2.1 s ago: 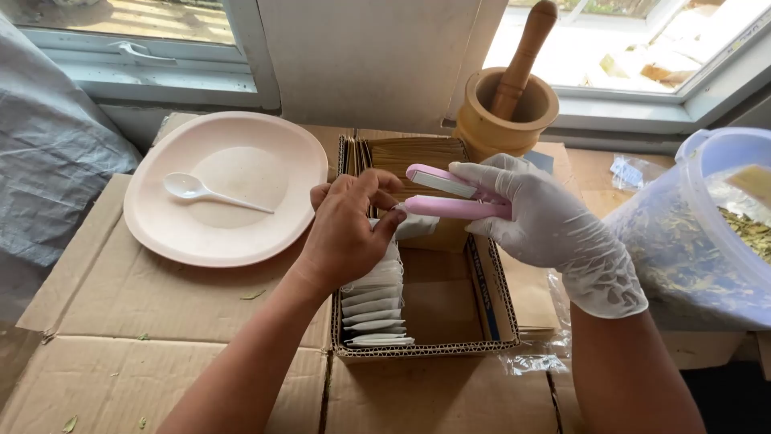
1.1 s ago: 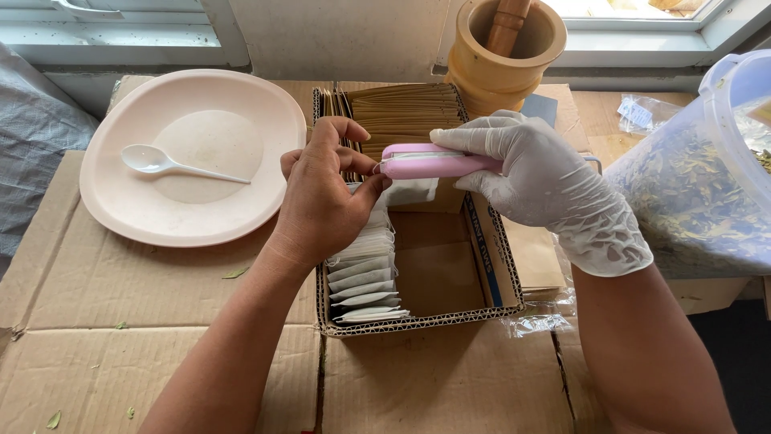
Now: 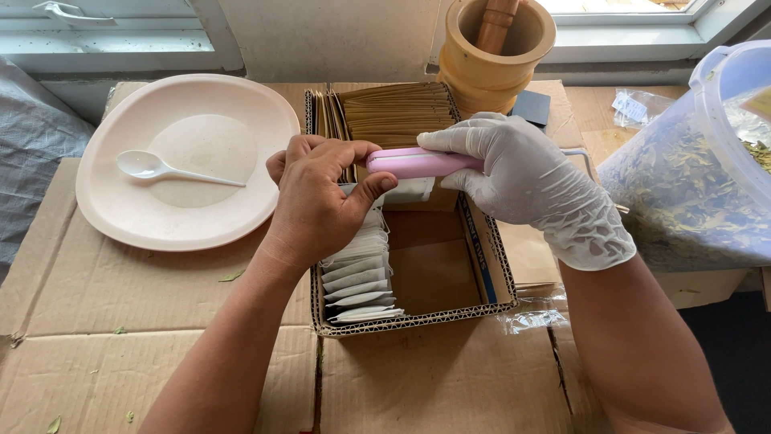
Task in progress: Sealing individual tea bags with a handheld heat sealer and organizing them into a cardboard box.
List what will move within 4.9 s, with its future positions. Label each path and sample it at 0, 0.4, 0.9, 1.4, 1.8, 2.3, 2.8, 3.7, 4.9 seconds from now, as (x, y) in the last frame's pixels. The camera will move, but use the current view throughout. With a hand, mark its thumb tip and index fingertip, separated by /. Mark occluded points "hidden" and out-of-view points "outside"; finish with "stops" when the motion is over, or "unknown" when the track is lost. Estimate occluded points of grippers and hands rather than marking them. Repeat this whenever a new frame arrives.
left hand: (395, 180)/(380, 157) (392, 177)/(377, 160) (400, 188)/(379, 159) (395, 184)/(383, 167) (392, 184)/(385, 167) (398, 191)/(379, 167) (381, 176)/(377, 179) stops
right hand: (443, 175)/(422, 138) (431, 177)/(421, 149) (432, 169)/(435, 161) (430, 175)/(435, 167) (432, 176)/(443, 173) (425, 170)/(431, 160) (432, 187)/(431, 125) (429, 173)/(425, 139) (427, 168)/(438, 155)

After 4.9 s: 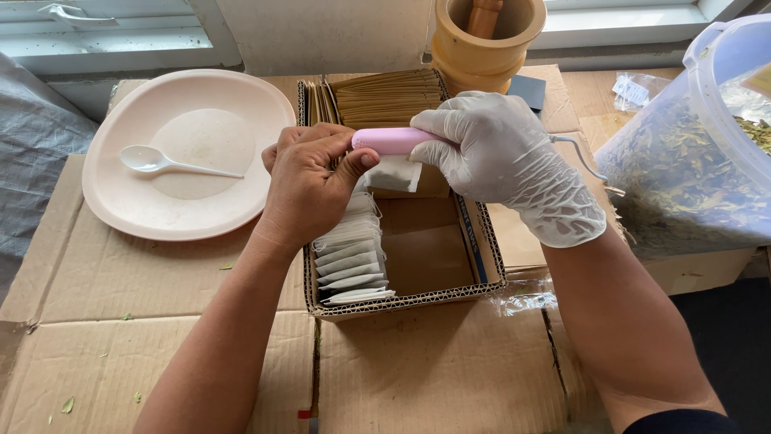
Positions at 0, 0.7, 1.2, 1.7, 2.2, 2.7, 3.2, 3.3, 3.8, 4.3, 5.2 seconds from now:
pink handheld heat sealer: (410, 141) (406, 141) (404, 141) (402, 141) (402, 142) (403, 150) (409, 156) (412, 157) (409, 163) (406, 157) (408, 152)
white tea bag with string: (394, 174) (392, 174) (390, 175) (388, 176) (388, 176) (389, 181) (395, 185) (397, 186) (397, 193) (395, 189) (398, 183)
left hand: (375, 152)/(371, 161) (372, 153)/(372, 145) (371, 154)/(368, 137) (370, 152)/(370, 141) (371, 155)/(369, 139) (374, 157)/(375, 143) (379, 163)/(381, 148) (381, 167)/(385, 150) (381, 174)/(380, 157) (377, 170)/(375, 148) (378, 166)/(372, 146)
right hand: (416, 150)/(427, 138) (413, 149)/(435, 142) (412, 150)/(432, 144) (410, 149)/(431, 146) (411, 151)/(422, 142) (412, 163)/(435, 170) (419, 168)/(442, 180) (422, 170)/(443, 183) (427, 174)/(427, 181) (418, 170)/(426, 172) (415, 159)/(423, 157)

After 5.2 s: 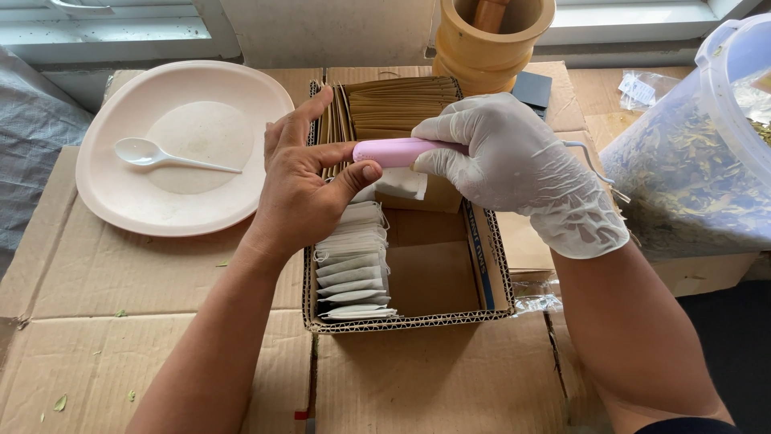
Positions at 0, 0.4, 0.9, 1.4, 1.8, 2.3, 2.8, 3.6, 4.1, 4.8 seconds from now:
pink handheld heat sealer: (411, 152) (412, 151) (411, 150) (409, 149) (408, 148) (405, 146) (412, 149) (440, 155) (470, 162) (539, 145)
white tea bag with string: (400, 183) (402, 184) (400, 183) (398, 182) (397, 181) (394, 179) (399, 182) (417, 250) stops
left hand: (379, 166)/(374, 144) (381, 166)/(378, 144) (379, 164)/(379, 142) (377, 163)/(380, 140) (374, 161)/(378, 138) (370, 158)/(371, 133) (377, 165)/(379, 140) (398, 201)/(383, 156) (415, 193)/(402, 140) (508, 164)/(504, 128)
right hand: (417, 159)/(426, 157) (419, 159)/(419, 146) (418, 160)/(422, 148) (415, 159)/(416, 139) (416, 157)/(417, 140) (411, 155)/(420, 143) (421, 157)/(419, 138) (447, 171)/(461, 159) (473, 183)/(466, 142) (534, 166)/(537, 126)

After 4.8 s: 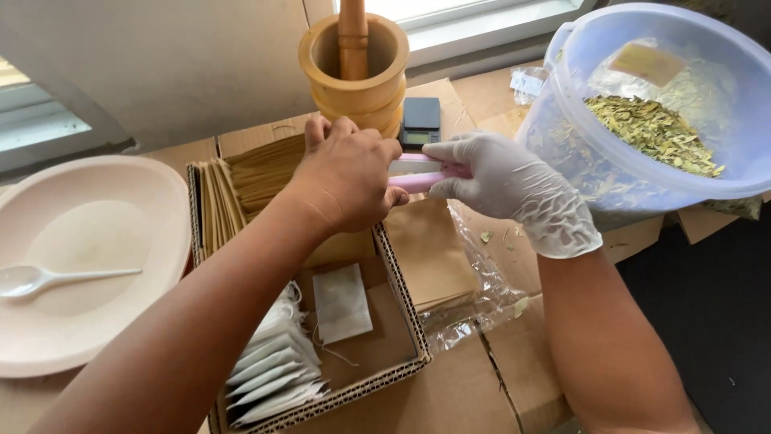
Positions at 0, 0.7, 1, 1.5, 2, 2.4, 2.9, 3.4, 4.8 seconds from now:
pink handheld heat sealer: (428, 174) (423, 177) (425, 180) (430, 189) (432, 194) (427, 211) stops
white tea bag with string: (341, 304) (341, 304) (341, 304) (341, 304) (341, 304) (341, 304) (341, 304) (336, 314) (319, 280)
left hand: (404, 198)/(394, 163) (400, 187)/(389, 177) (405, 195)/(387, 183) (405, 210)/(382, 186) (406, 214)/(387, 188) (378, 210)/(368, 183) (304, 322)/(306, 309) (289, 322)/(304, 309) (308, 265)/(301, 277)
right hand: (428, 194)/(423, 154) (406, 205)/(398, 163) (404, 205)/(396, 161) (411, 212)/(391, 181) (411, 222)/(392, 191) (403, 199)/(394, 186) (355, 318)/(367, 307) (364, 316)/(369, 322) (335, 265)/(323, 259)

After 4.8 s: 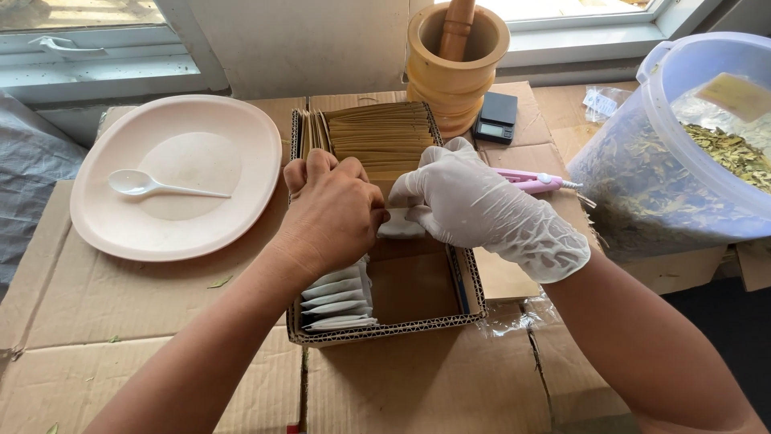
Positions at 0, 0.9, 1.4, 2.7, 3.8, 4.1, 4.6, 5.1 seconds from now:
brown paper envelope: (504, 272) (504, 272) (504, 272) (535, 235) (548, 166) (447, 183) (381, 238) (374, 213)
left hand: (383, 215)/(373, 225) (372, 197)/(357, 200) (436, 195)/(430, 190) (482, 208)/(476, 205) (449, 159)/(448, 151) (376, 199)/(367, 192) (450, 255)/(380, 108) (430, 261)/(374, 123)
right hand: (409, 218)/(399, 211) (410, 193)/(417, 189) (505, 193)/(490, 173) (515, 204)/(504, 190) (527, 183)/(533, 157) (480, 159)/(496, 115) (435, 181)/(446, 189) (416, 176)/(373, 129)

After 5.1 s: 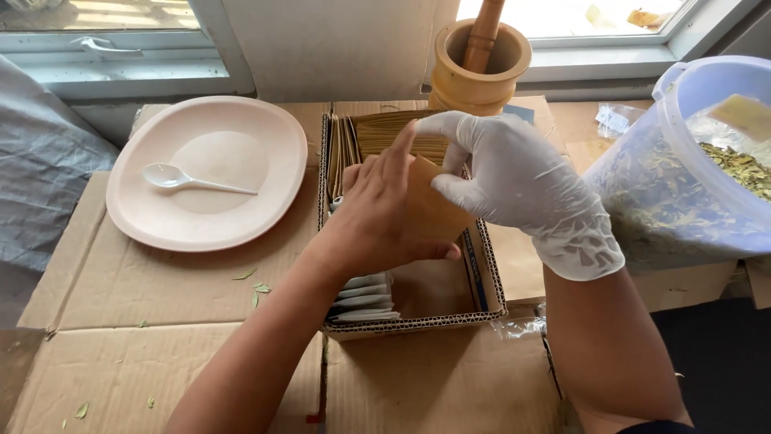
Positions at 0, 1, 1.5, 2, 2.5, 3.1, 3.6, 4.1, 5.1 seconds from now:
brown paper envelope: (431, 203) (408, 164) (402, 164) (398, 174) (401, 172) (402, 174) (409, 168) (407, 180) (406, 186)
left hand: (455, 261)/(409, 128) (435, 215)/(378, 110) (423, 211)/(373, 115) (421, 215)/(401, 124) (422, 212)/(377, 121) (421, 217)/(376, 125) (429, 211)/(392, 114) (422, 219)/(416, 128) (417, 223)/(397, 160)
right hand: (448, 178)/(408, 133) (416, 135)/(420, 88) (431, 154)/(416, 113) (433, 176)/(408, 155) (433, 174)/(440, 177) (434, 170)/(405, 142) (425, 152)/(416, 118) (414, 161)/(404, 143) (421, 159)/(417, 121)

